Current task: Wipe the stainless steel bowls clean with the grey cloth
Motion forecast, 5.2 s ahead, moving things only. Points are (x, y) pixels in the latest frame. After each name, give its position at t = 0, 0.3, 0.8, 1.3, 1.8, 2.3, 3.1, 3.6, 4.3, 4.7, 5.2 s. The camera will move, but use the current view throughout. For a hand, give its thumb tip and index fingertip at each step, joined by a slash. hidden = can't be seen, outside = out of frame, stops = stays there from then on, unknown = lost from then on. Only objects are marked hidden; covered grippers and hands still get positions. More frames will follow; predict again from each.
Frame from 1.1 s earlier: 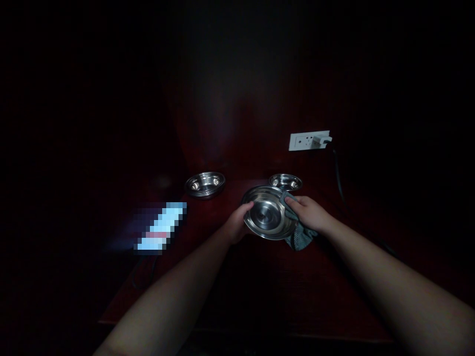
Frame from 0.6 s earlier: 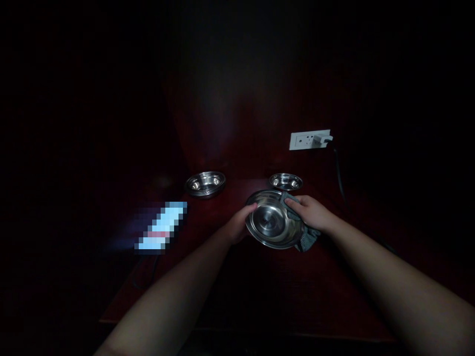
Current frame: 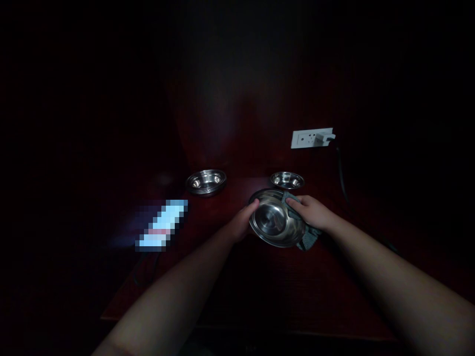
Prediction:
stainless steel bowl: (275, 219) (276, 219) (272, 203) (271, 207) (274, 215) (276, 214) (273, 210) (276, 217) (271, 206) (272, 209) (273, 211)
grey cloth: (308, 231) (308, 232) (300, 223) (301, 228) (307, 231) (305, 229) (303, 229) (308, 231) (300, 225) (302, 229) (304, 230)
left hand: (259, 200)/(274, 208) (259, 200)/(274, 208) (257, 198)/(257, 188) (260, 203)/(260, 199) (260, 221)/(264, 209) (266, 206)/(264, 195) (261, 218)/(264, 212) (261, 223)/(265, 215) (256, 196)/(269, 195) (252, 195)/(271, 199) (252, 194)/(272, 200)
right hand: (284, 200)/(284, 212) (284, 200)/(283, 212) (289, 192)/(288, 203) (286, 196)/(286, 207) (286, 199)/(286, 209) (287, 196)/(286, 206) (287, 197)/(287, 207) (286, 200)/(286, 210) (288, 193)/(287, 203) (286, 197)/(285, 207) (286, 198)/(286, 208)

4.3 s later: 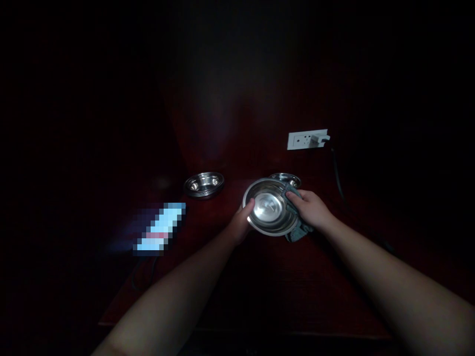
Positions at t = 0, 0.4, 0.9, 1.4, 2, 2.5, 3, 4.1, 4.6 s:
stainless steel bowl: (269, 207) (271, 209) (271, 212) (273, 215) stops
grey cloth: (298, 225) (300, 229) (302, 230) (304, 231) stops
left hand: (254, 197)/(267, 196) (250, 196)/(269, 200) (250, 195)/(270, 201) (252, 196)/(273, 202) stops

